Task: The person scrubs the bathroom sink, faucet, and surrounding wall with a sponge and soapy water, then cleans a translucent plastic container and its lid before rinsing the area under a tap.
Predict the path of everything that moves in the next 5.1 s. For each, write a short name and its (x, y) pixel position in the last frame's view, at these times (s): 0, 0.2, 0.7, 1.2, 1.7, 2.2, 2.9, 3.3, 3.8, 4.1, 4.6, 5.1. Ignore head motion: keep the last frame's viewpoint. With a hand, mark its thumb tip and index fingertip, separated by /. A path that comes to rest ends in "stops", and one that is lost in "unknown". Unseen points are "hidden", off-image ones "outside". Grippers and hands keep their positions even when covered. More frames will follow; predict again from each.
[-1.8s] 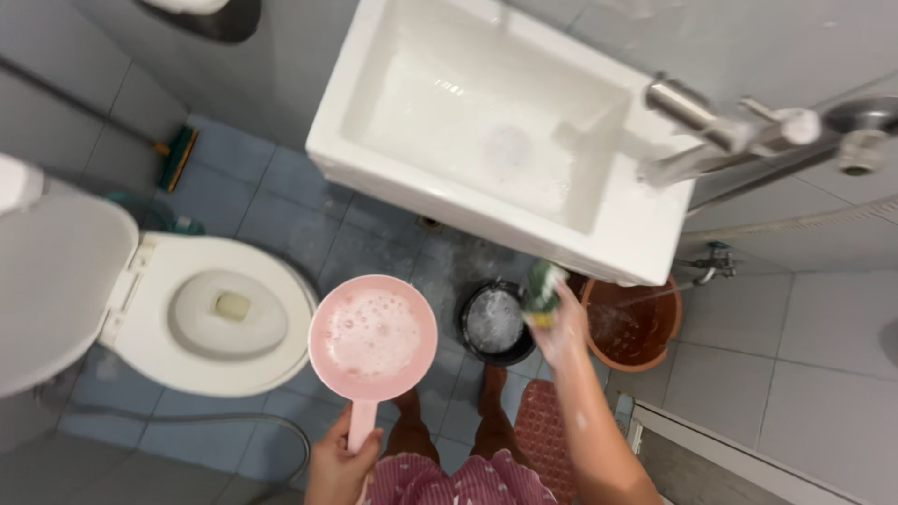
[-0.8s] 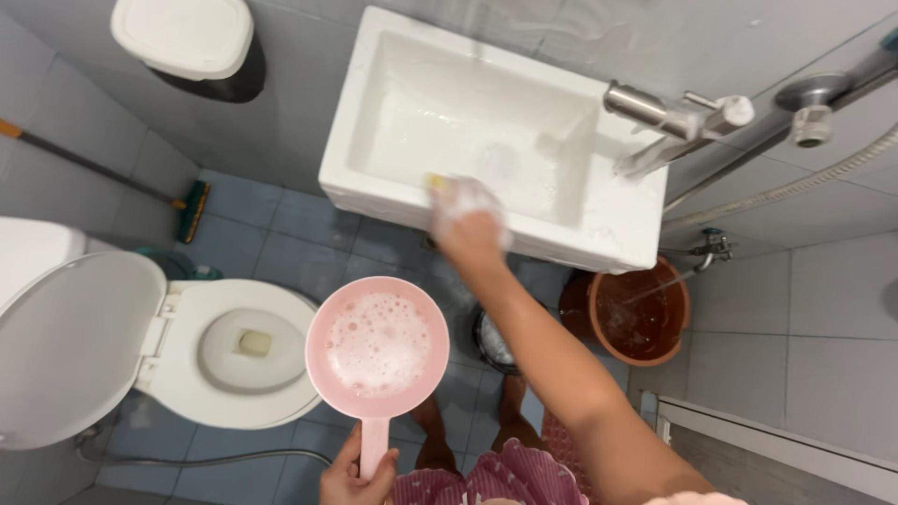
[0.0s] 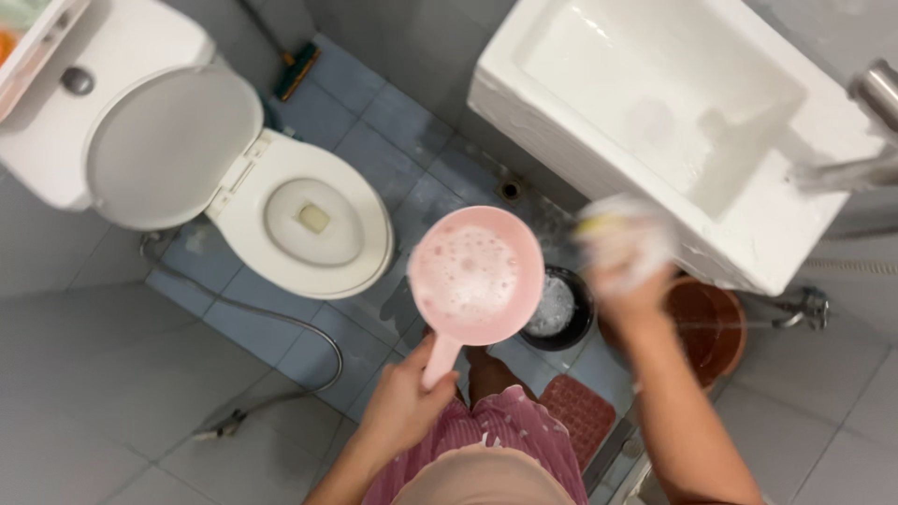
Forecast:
pink water dipper: (476, 276) (522, 267) (499, 227) (431, 199) (392, 96) (391, 36) outside outside outside outside outside outside
yellow and green sponge: (596, 227) (486, 282) (529, 114) outside (491, 58) outside outside outside outside outside outside (673, 59)
left hand: (453, 376)/(440, 329) (493, 367)/(481, 327) (498, 331)/(489, 294) (451, 297)/(435, 271) (382, 185)/(375, 155) (351, 120)/(353, 101) (333, 33)/(338, 27) (333, 31)/(335, 21) (326, 27)/(329, 15) (327, 28)/(333, 15) (318, 64)/(329, 48) (435, 81)/(461, 38)
right hand: (598, 231)/(594, 234) (499, 289)/(497, 256) (523, 130)/(527, 98) outside (491, 10)/(492, 13) (374, 90)/(380, 89) outside outside outside outside outside outside

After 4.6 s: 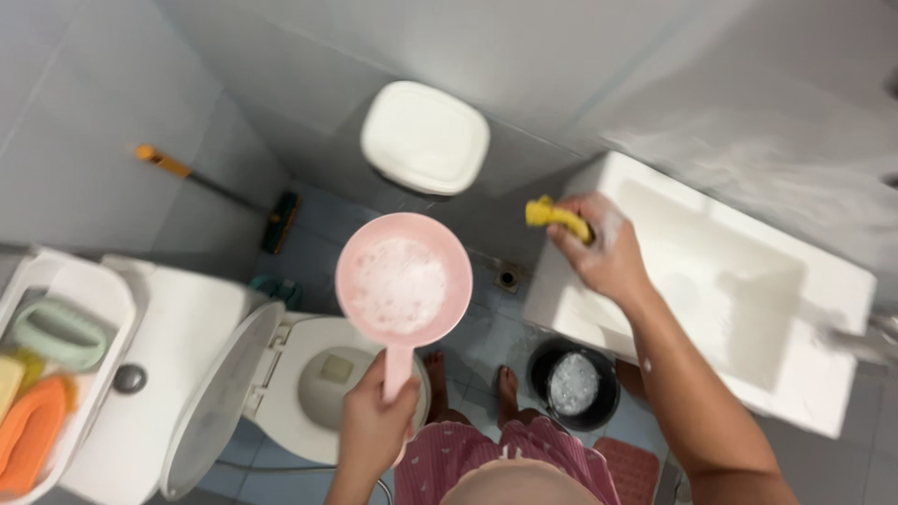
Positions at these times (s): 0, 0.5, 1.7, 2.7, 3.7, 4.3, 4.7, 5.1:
pink water dipper: (404, 281) (636, 319) (759, 313) stops
yellow and green sponge: (558, 219) (767, 350) hidden (723, 313) stops
dark translucent plastic container: (404, 187) (404, 187) (404, 187) (393, 197) (575, 259) (569, 249) stops
white plastic container lid: (425, 136) (425, 136) (425, 136) (474, 161) (703, 262) (702, 253) (706, 245) (710, 235)
left hand: (415, 383)/(411, 350) (581, 459)/(574, 385) (604, 336)/(598, 330) (422, 202)/(379, 148) (682, 326)/(654, 240) (672, 324)/(638, 243) (675, 327)/(637, 251) (705, 338)/(680, 247)
right hand: (551, 231)/(555, 219) (805, 381)/(828, 359) (705, 282)/(713, 281) (515, 146)/(538, 141) (713, 321)/(723, 266) (723, 315)/(736, 261) (719, 303)/(749, 247) (723, 305)/(762, 266)

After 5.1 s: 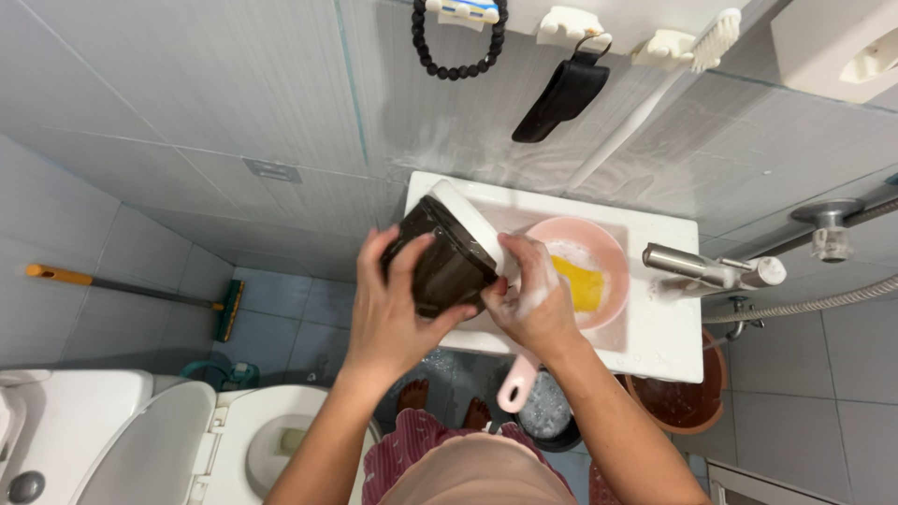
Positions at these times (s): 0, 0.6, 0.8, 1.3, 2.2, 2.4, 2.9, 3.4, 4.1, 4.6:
yellow and green sponge: (578, 285) (578, 285) (578, 285) (578, 285) (555, 241) (477, 276) hidden hidden (490, 216) (451, 234)
dark translucent plastic container: (442, 260) (442, 263) (454, 258) (403, 271) (469, 268) (469, 273) (489, 267) (481, 257) (479, 230) (456, 232)
white plastic container lid: (469, 220) (467, 222) (495, 205) (484, 237) hidden hidden hidden hidden hidden hidden
left hand: (469, 311)/(412, 237) (455, 314)/(449, 253) (448, 312)/(447, 271) (387, 338)/(366, 335) (462, 326)/(462, 313) (477, 329)/(427, 258) (477, 322)/(450, 241) (466, 302)/(458, 238) (457, 303)/(468, 271) (445, 324)/(445, 317)
right hand: (503, 277)/(508, 235) (501, 281)/(505, 242) (519, 267)/(531, 224) (495, 262)/(512, 217) (540, 254)/(560, 234) (490, 282)/(482, 251) (439, 265)/(425, 268) (472, 288)/(482, 274) (521, 186)/(490, 180) (443, 248)/(440, 228)

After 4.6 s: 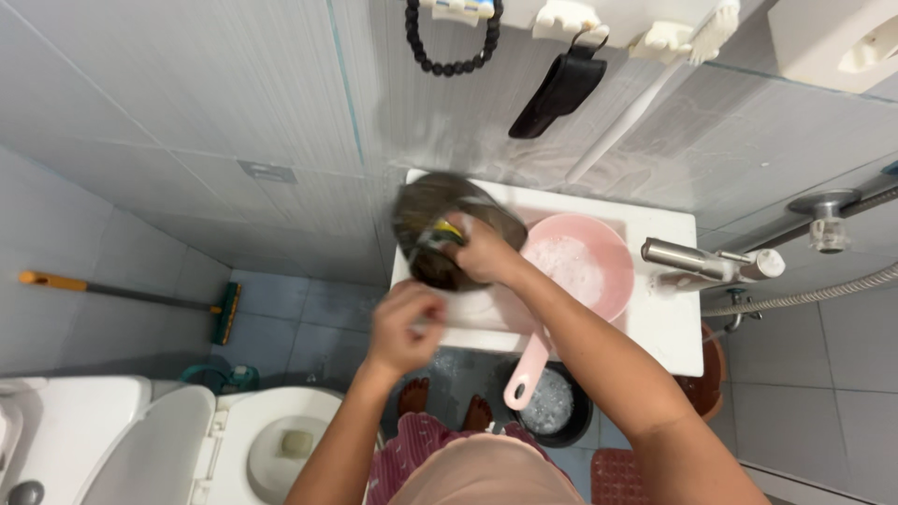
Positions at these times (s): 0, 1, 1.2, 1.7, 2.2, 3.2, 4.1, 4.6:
yellow and green sponge: (448, 231) (554, 264) (493, 233) (439, 258) (460, 277) (543, 262) (474, 206) (490, 259)
dark translucent plastic container: (452, 230) (481, 270) (471, 252) (458, 214) (456, 223) (458, 229) (454, 254) (461, 234)
left hand: (444, 322)/(443, 316) (440, 279)/(421, 217) (444, 289)/(419, 226) (413, 258)/(375, 225) (417, 256)/(387, 218) (382, 233)/(415, 214) (447, 243)/(461, 227) (429, 225)/(462, 216)
right hand: (440, 246)/(437, 226) (550, 287)/(570, 278) (476, 269)/(492, 232) (451, 274)/(426, 241) (460, 305)/(432, 240) (554, 230)/(550, 256) (475, 240)/(460, 206) (469, 258)/(487, 243)

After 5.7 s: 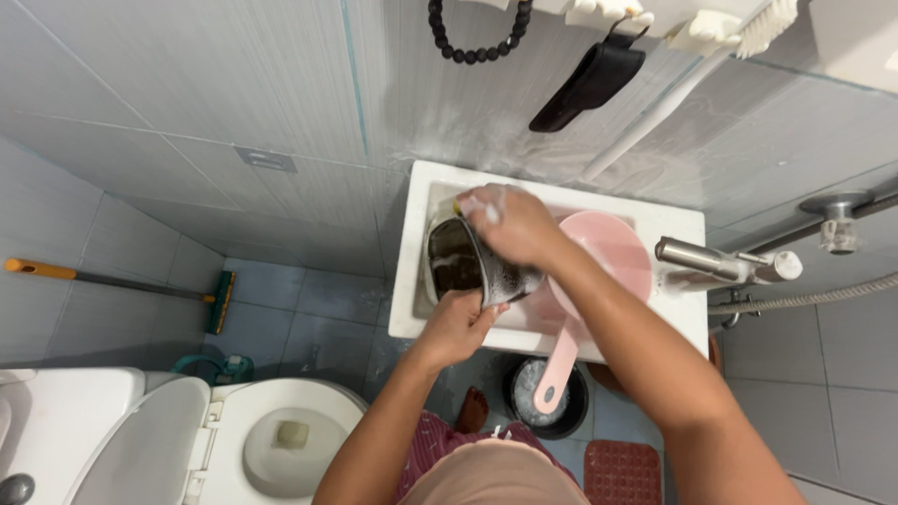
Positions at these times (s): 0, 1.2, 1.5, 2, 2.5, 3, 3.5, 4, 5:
yellow and green sponge: (460, 206) (487, 223) (471, 236) (527, 238) (552, 295) (495, 226) (538, 239) (570, 249) (564, 269)
dark translucent plastic container: (477, 262) (475, 305) (525, 337) (486, 311) (487, 290) (500, 325) (421, 287) (331, 274) (479, 266)
left hand: (498, 309)/(491, 317) (474, 233)/(495, 234) (490, 312)/(494, 302) (399, 264)/(418, 239) (392, 253)/(417, 229) (427, 267)/(433, 258) (357, 260)/(379, 233) (344, 261)/(344, 253) (492, 328)/(496, 319)
right hand: (461, 208)/(459, 204) (490, 248)/(477, 213) (483, 229)/(462, 215) (516, 243)/(506, 219) (522, 298)/(533, 278) (462, 225)/(459, 186) (492, 228)/(473, 227) (550, 236)/(557, 235) (557, 288)/(552, 246)

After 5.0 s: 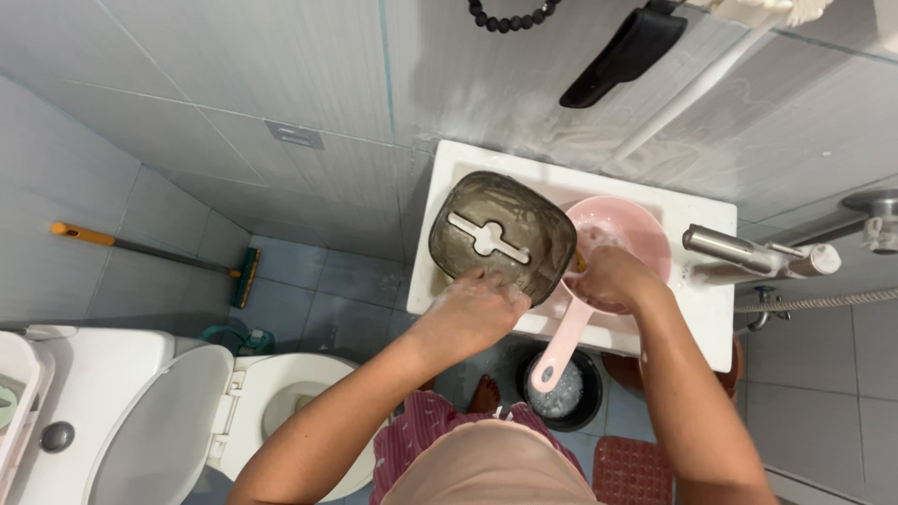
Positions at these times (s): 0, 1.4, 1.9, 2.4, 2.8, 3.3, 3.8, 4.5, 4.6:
yellow and green sponge: (581, 260) (628, 293) (628, 293) (628, 293) (628, 293) (604, 256) (613, 204) (616, 256) (632, 236)
dark translucent plastic container: (501, 238) (578, 206) (599, 201) (552, 246) (555, 258) (549, 245) stops
white plastic container lid: hidden (476, 248) (453, 238) (361, 225) (417, 208) (527, 242) (561, 248) (543, 219) (553, 221)
left hand: (504, 313)/(509, 304) (490, 269)/(446, 230) (439, 258)/(424, 240) (363, 275)/(339, 268) (411, 257)/(383, 246) (515, 272)/(490, 230) (554, 281)/(546, 214) (531, 261)/(513, 197) (538, 263)/(524, 197)
right hand: (572, 279)/(570, 237) (560, 242)/(580, 240) (580, 224)/(580, 229) (498, 289)/(523, 295) (462, 299)/(478, 301) (576, 266)/(593, 248) (576, 235)/(596, 204) (586, 266)/(593, 255) (605, 237)/(611, 229)

